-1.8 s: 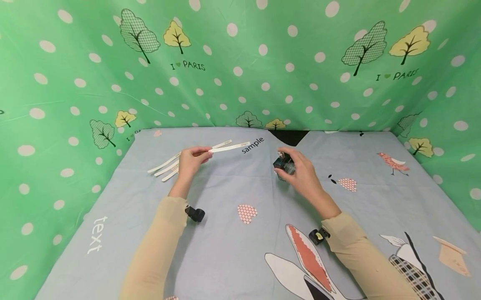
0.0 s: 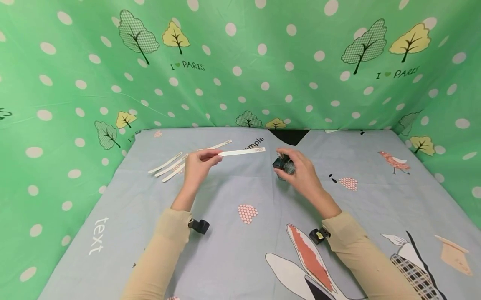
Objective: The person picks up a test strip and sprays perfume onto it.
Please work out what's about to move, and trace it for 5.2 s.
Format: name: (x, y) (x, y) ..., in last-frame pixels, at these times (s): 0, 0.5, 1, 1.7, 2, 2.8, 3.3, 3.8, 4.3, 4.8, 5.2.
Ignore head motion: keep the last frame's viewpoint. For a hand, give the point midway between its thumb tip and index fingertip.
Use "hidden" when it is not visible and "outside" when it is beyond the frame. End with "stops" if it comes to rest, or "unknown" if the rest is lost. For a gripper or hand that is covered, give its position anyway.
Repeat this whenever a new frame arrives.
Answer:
white paper test strip: (242, 152) (246, 152) (244, 153) (234, 152) (230, 153) (217, 156) (206, 157) (194, 160) (188, 163) (185, 165) (183, 166)
left hand: (218, 154) (221, 155) (220, 155) (211, 155) (207, 156) (193, 160) (183, 164) (172, 168) (168, 172) (166, 176) (165, 177)

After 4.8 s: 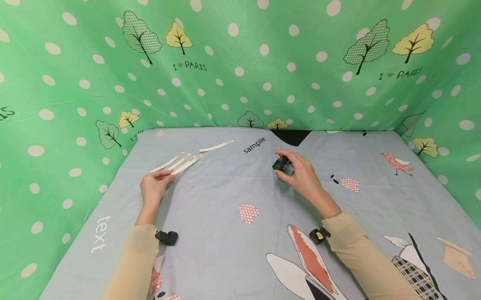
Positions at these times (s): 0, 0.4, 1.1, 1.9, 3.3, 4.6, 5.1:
left hand: (168, 175) (167, 176) (167, 180) (161, 174) (181, 153) (191, 149) (196, 148)

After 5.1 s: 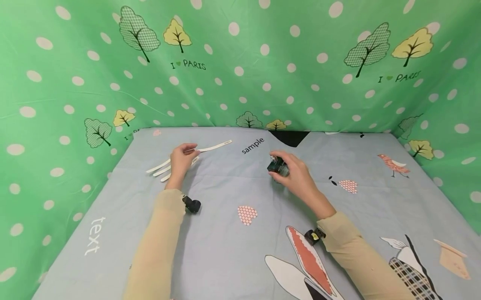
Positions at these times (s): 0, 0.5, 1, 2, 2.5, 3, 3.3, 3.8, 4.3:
white paper test strip: (214, 147) (215, 147) (215, 147) (215, 146) (215, 144) (219, 143) (220, 144) (223, 146) (229, 146)
left hand: (193, 148) (196, 147) (197, 149) (196, 148) (197, 146) (199, 145) (200, 146) (202, 148) (207, 148)

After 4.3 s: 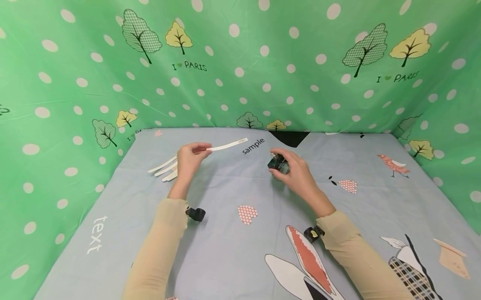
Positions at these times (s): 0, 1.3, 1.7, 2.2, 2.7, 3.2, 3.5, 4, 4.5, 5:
white paper test strip: (228, 146) (241, 151) (244, 153) (246, 153) (242, 152) (235, 150) (230, 148) (219, 147) (211, 148) (203, 154)
left hand: (207, 148) (219, 152) (222, 153) (224, 153) (220, 152) (214, 151) (208, 149) (197, 149) (188, 151) (182, 157)

